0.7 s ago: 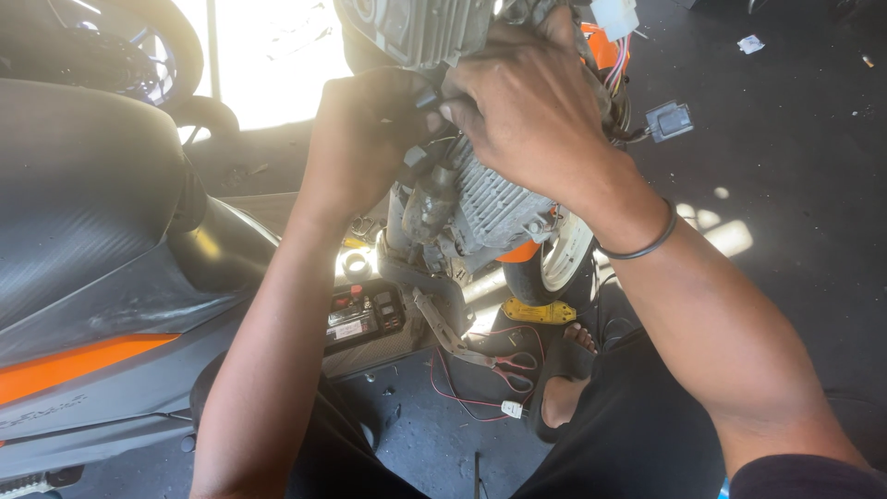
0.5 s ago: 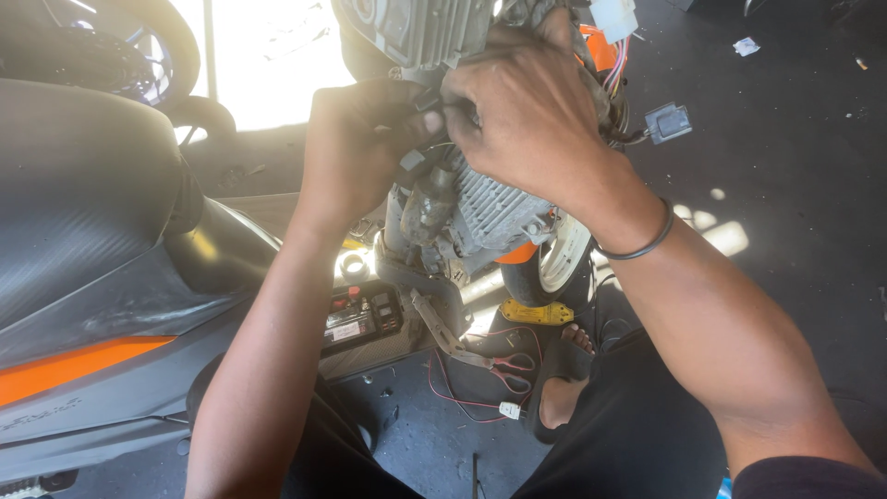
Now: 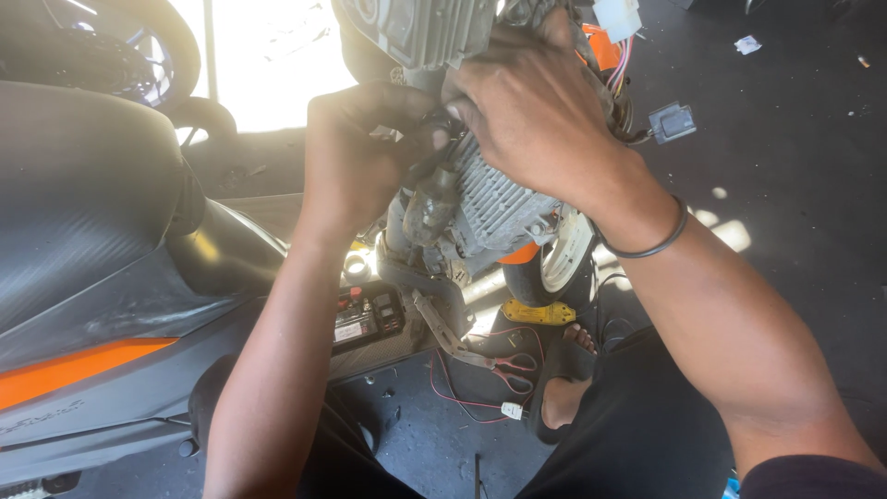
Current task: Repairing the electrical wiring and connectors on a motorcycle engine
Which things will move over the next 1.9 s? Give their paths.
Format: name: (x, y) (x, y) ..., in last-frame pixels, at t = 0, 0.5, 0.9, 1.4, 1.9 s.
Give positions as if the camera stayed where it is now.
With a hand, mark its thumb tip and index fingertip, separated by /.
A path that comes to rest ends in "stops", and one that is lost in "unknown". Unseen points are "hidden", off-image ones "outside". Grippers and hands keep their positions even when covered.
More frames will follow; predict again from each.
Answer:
left hand: (441, 133)/(433, 113) (430, 128)/(437, 93) (430, 133)/(440, 96) (436, 130)/(428, 115) (417, 117)/(431, 118)

